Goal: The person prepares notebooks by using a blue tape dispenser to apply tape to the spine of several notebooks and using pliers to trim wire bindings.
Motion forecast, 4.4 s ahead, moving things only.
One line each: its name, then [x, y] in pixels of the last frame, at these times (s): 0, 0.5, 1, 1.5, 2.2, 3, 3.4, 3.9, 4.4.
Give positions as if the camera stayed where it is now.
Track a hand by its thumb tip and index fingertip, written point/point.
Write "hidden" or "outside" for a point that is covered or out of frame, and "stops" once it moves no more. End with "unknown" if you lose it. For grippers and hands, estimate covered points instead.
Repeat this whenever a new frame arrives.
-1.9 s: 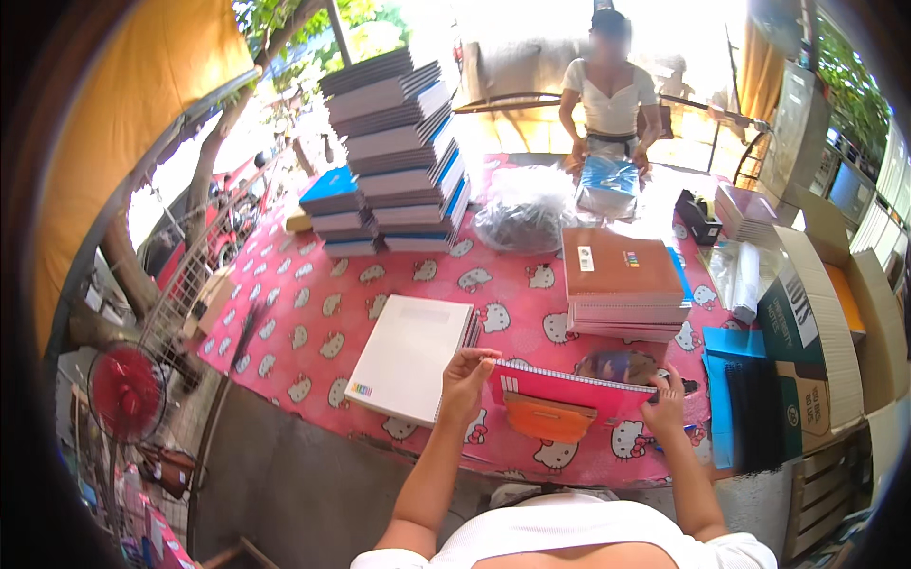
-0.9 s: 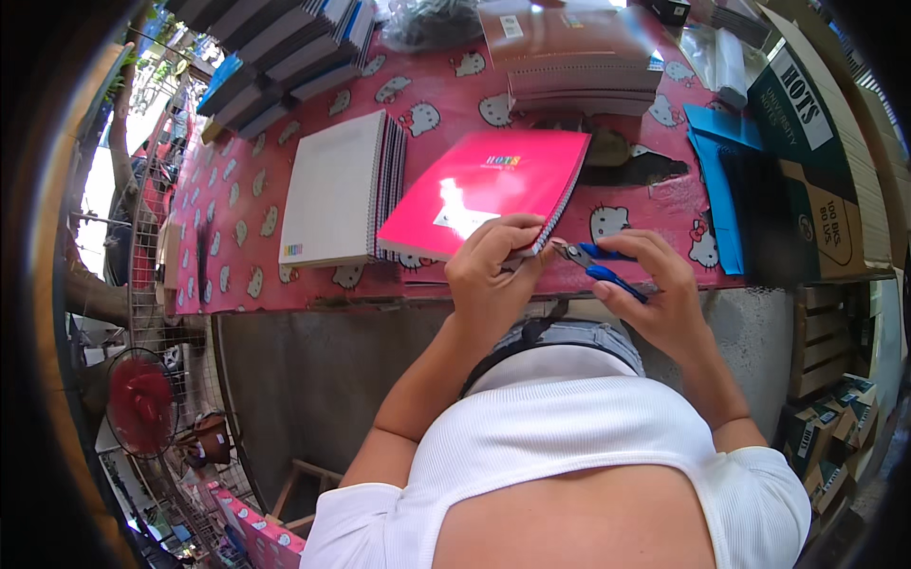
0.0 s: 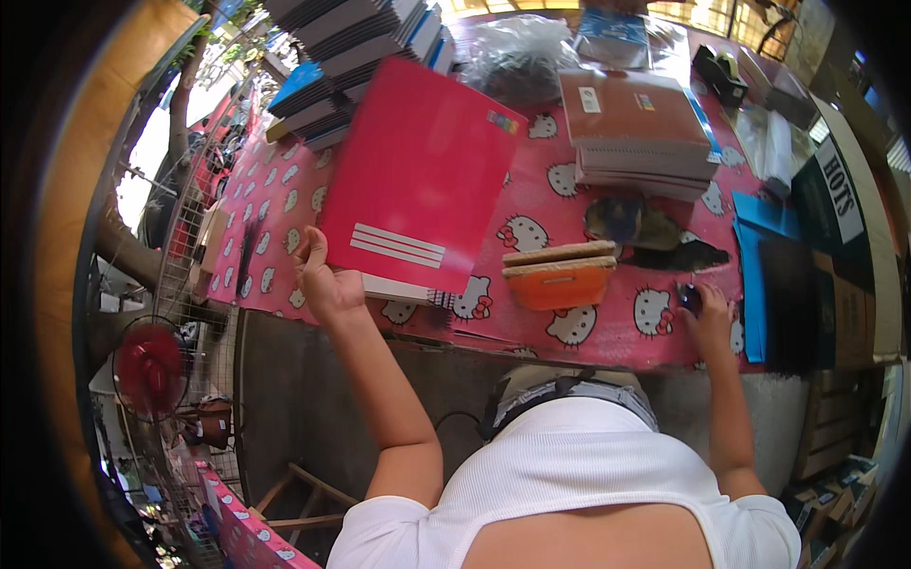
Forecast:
pink spiral notebook: [420, 178] [401, 226] stops
brown spiral notebook: [631, 110] [631, 110] [631, 110] [635, 103] [633, 106] [623, 67] [617, 96] [603, 220] [601, 220]
left hand: [311, 225]/[313, 234] [334, 264]/[335, 263] [326, 249]/[322, 240] [577, 271]/[571, 240] [585, 272]/[581, 239] [563, 57]/[551, 49] [573, 98]/[558, 78] [518, 220]/[497, 195] [529, 216]/[508, 200]
right hand: [685, 305]/[697, 289] [612, 181]/[613, 163] [594, 148]/[584, 139] [581, 137]/[568, 134] [579, 147]/[572, 139] [695, 106]/[724, 71] [667, 133]/[683, 105] [646, 259]/[661, 230] [627, 262]/[644, 236]

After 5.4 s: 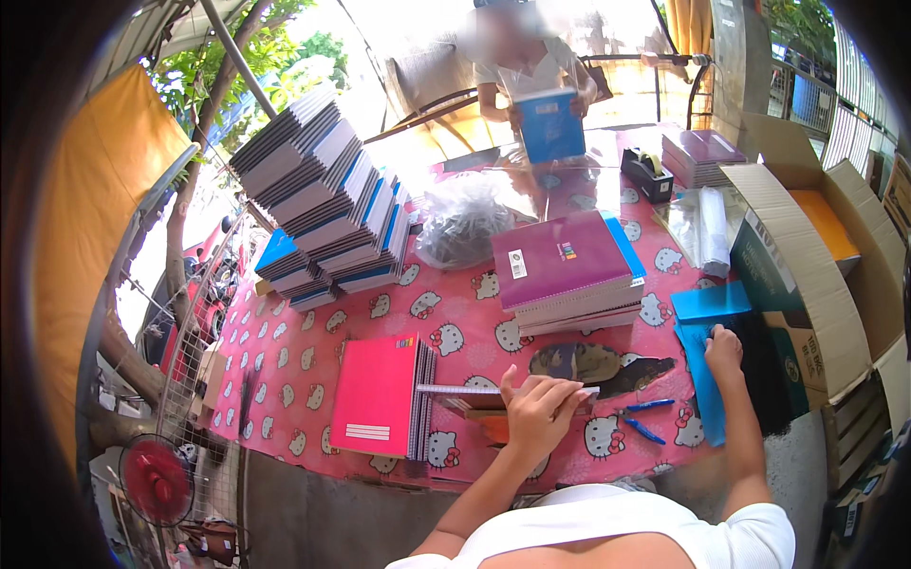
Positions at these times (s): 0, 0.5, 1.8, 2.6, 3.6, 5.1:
brown spiral notebook: [498, 400] [499, 396] [506, 394] [505, 405] [517, 398] [525, 395]
blue and gray handheld tool: [575, 363] [575, 363] [575, 363] [575, 363] [572, 351] [464, 364]
black spiral binding coil: hidden [657, 383] [652, 382] [662, 381] [624, 389] [556, 382]
left hand: [585, 393]/[577, 385] [591, 391]/[583, 386] [576, 390]/[569, 377] [576, 405]/[567, 378] [557, 399]/[529, 371] [453, 387]/[435, 371]
right hand: [708, 344]/[714, 337] [610, 371]/[610, 362] [609, 385]/[604, 364] [602, 429]/[603, 416] [602, 366]/[584, 333] [514, 367]/[496, 343]

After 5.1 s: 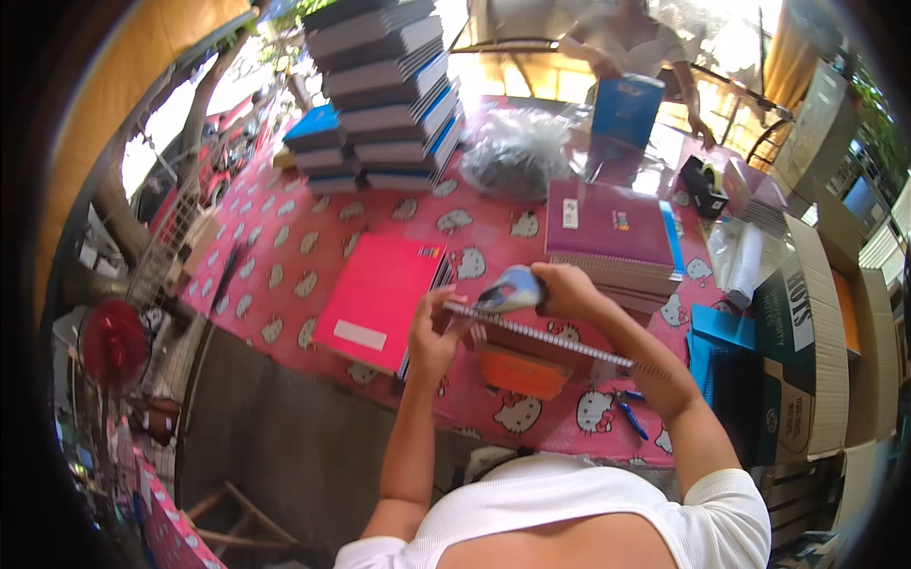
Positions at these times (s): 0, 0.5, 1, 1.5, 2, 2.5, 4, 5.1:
brown spiral notebook: [538, 346] [534, 356] [531, 348] [544, 332] [520, 360] [515, 353] [412, 307] [412, 307]
blue-handled pliers: [629, 408] [629, 408] [629, 408] [630, 410] [579, 434] [616, 408] [636, 418] [636, 418]
blue and gray handheld tool: [512, 292] [493, 283] [583, 326] stops
black spiral binding coil: [569, 343] [548, 346] [523, 329] [557, 329] [565, 368] [563, 364] [416, 312] [416, 312]
left hand: [466, 315]/[453, 292] [429, 312]/[437, 301] [453, 304]/[453, 293] [528, 403]/[515, 385] [546, 412]/[546, 405] [546, 400]/[540, 387] [272, 339]/[279, 337] [531, 255]/[536, 233]
right hand: [533, 313]/[521, 283] [507, 318]/[487, 280] [598, 371]/[614, 342] [618, 418]/[632, 396] [573, 450]/[584, 418] [601, 424]/[609, 402] [490, 260]/[477, 239] [547, 246]/[540, 235]

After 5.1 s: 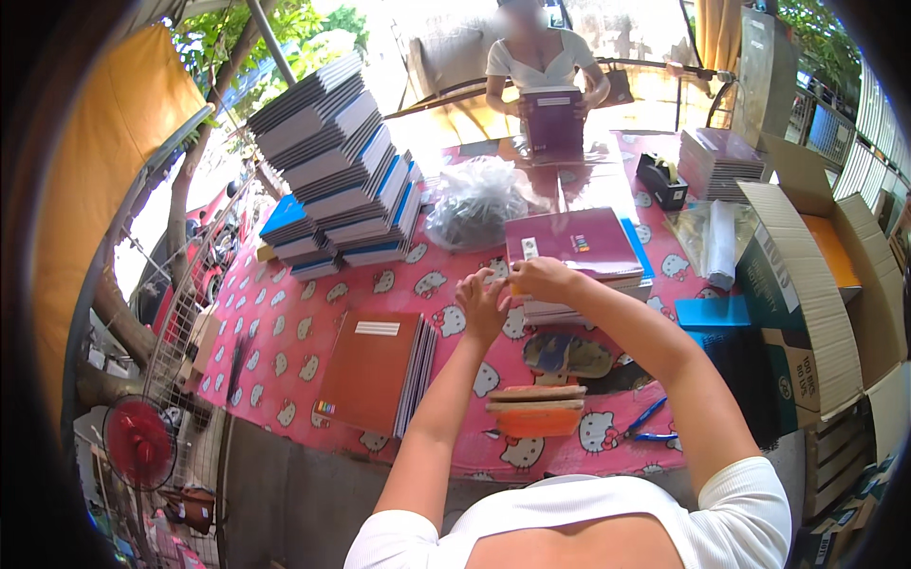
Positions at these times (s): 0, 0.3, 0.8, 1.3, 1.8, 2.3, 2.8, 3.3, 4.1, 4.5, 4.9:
orange spiral notebook: hidden [529, 273] [440, 292] [539, 381] [520, 391] stops
purple notebook: [572, 243] [584, 240] [599, 208] [605, 284] stops
black spiral binding coil: hidden hidden hidden hidden hidden [673, 373] [672, 382] [662, 383] stops
left hand: [507, 300]/[505, 279] [508, 285]/[511, 279] [346, 299]/[342, 297] [401, 381]/[396, 364] [588, 402]/[573, 351] [598, 384]/[595, 377] [605, 390]/[598, 381] stops
right hand: [519, 288]/[510, 280] [527, 262]/[513, 248] [588, 244]/[577, 238] [597, 388]/[595, 366] [590, 419]/[593, 408] [672, 375]/[669, 359] [630, 388]/[634, 373] [631, 391]/[630, 376] [618, 383]/[615, 381] [621, 386]/[622, 382] [621, 384]/[624, 379]

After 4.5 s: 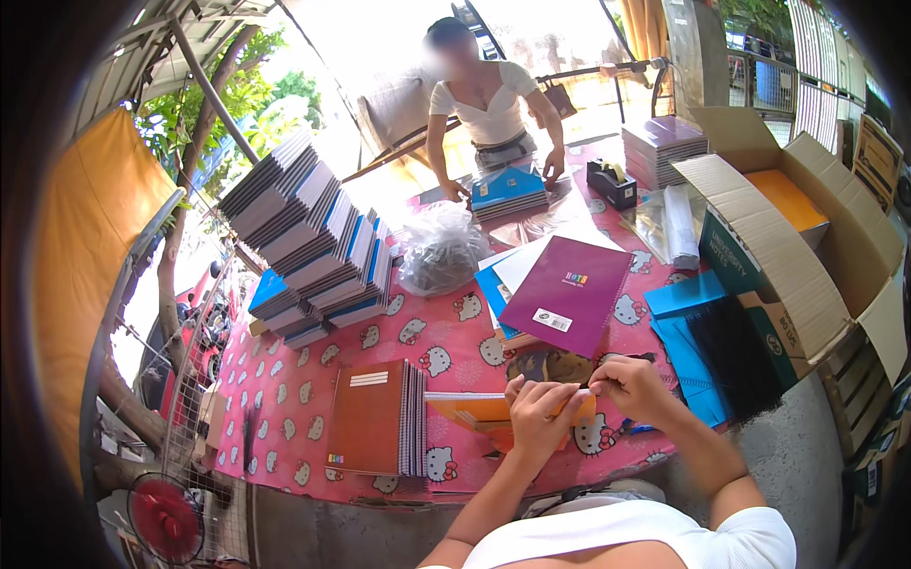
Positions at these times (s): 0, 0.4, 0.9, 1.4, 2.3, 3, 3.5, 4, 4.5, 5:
orange spiral notebook: [498, 408] [500, 408] [499, 412] [515, 424] [505, 412] [500, 412] [502, 417] [506, 410] [504, 414] [513, 406]
purple notebook: [567, 293] [567, 293] [567, 293] [567, 293] [567, 293] [567, 293] [566, 280] [567, 270] stops
blue and gray handheld tool: [549, 366] [549, 366] [549, 366] [549, 366] [549, 366] [549, 366] [549, 366] [540, 366] [621, 350] [583, 361]
black spiral binding coil: [629, 378] [630, 375] [631, 374] [636, 415] [646, 397] [649, 386] [640, 395] [635, 400] [640, 391] [639, 383]
left hand: [585, 393]/[574, 388] [586, 392]/[575, 389] [583, 397]/[575, 392] [582, 448]/[579, 437] [572, 408]/[562, 395] [567, 410]/[563, 399] [570, 415]/[564, 403] [570, 412]/[557, 393] [571, 408]/[555, 402] [562, 401]/[546, 395]
right hand: [595, 383]/[595, 380] [595, 381]/[597, 376] [596, 382]/[595, 375] [606, 430]/[602, 422] [609, 404]/[605, 386] [597, 402]/[595, 393] [589, 308]/[577, 293] [563, 388]/[567, 360] [600, 374]/[586, 353] [606, 373]/[584, 353]

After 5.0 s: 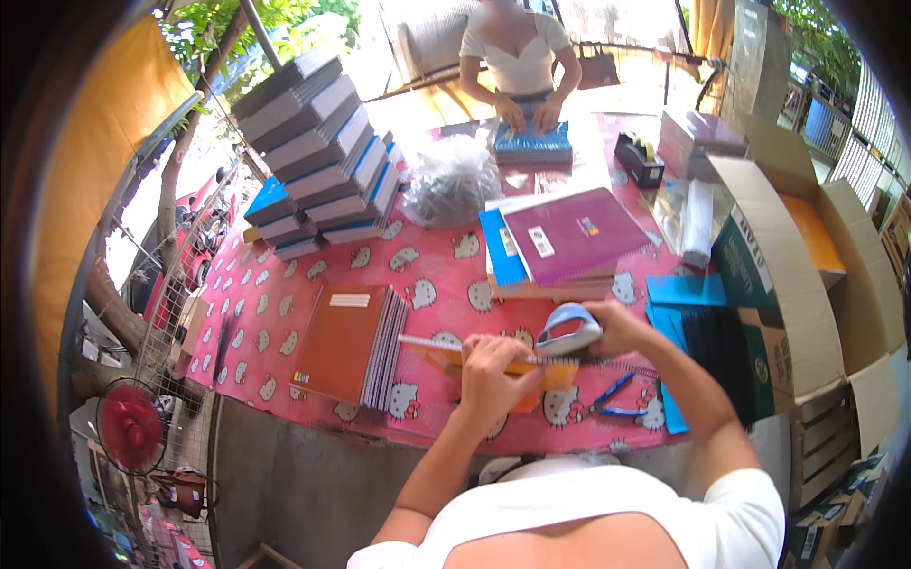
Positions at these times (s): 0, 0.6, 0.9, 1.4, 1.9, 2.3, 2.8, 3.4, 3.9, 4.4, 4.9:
orange spiral notebook: [487, 360] [506, 365] [506, 362] [513, 367] [512, 366] [519, 359] [428, 358] [458, 377] [456, 376] [312, 325] [349, 347]
blue-handled pliers: [612, 401] [612, 401] [612, 401] [612, 401] [612, 401] [612, 401] [614, 406] [526, 444] [516, 452] [597, 391] [596, 400]
blue and gray handheld tool: [569, 330] [582, 317] [522, 320] [497, 301] [482, 294] [506, 322] [554, 333] stops
black spiral binding coil: [619, 367] [587, 361] [593, 350] [565, 355] [521, 349] [512, 345] [427, 370] [510, 387] [509, 382] [258, 322] [305, 337]
left hand: [538, 366]/[524, 356] [504, 358]/[481, 344] [495, 358]/[474, 343] [466, 348]/[437, 330] [434, 348]/[414, 330] [420, 347]/[412, 329] [360, 434]/[332, 412] [491, 432]/[482, 427] [481, 423]/[476, 423] [254, 370]/[259, 377] [287, 376]/[287, 373]
right hand: [588, 348]/[571, 322] [568, 346]/[552, 312] [548, 341]/[528, 312] [515, 325]/[498, 302] [486, 331]/[462, 302] [544, 338]/[530, 312] [616, 422]/[622, 385] [533, 461]/[533, 424] [534, 442]/[524, 443] [595, 396]/[610, 369] [564, 295]/[558, 262]

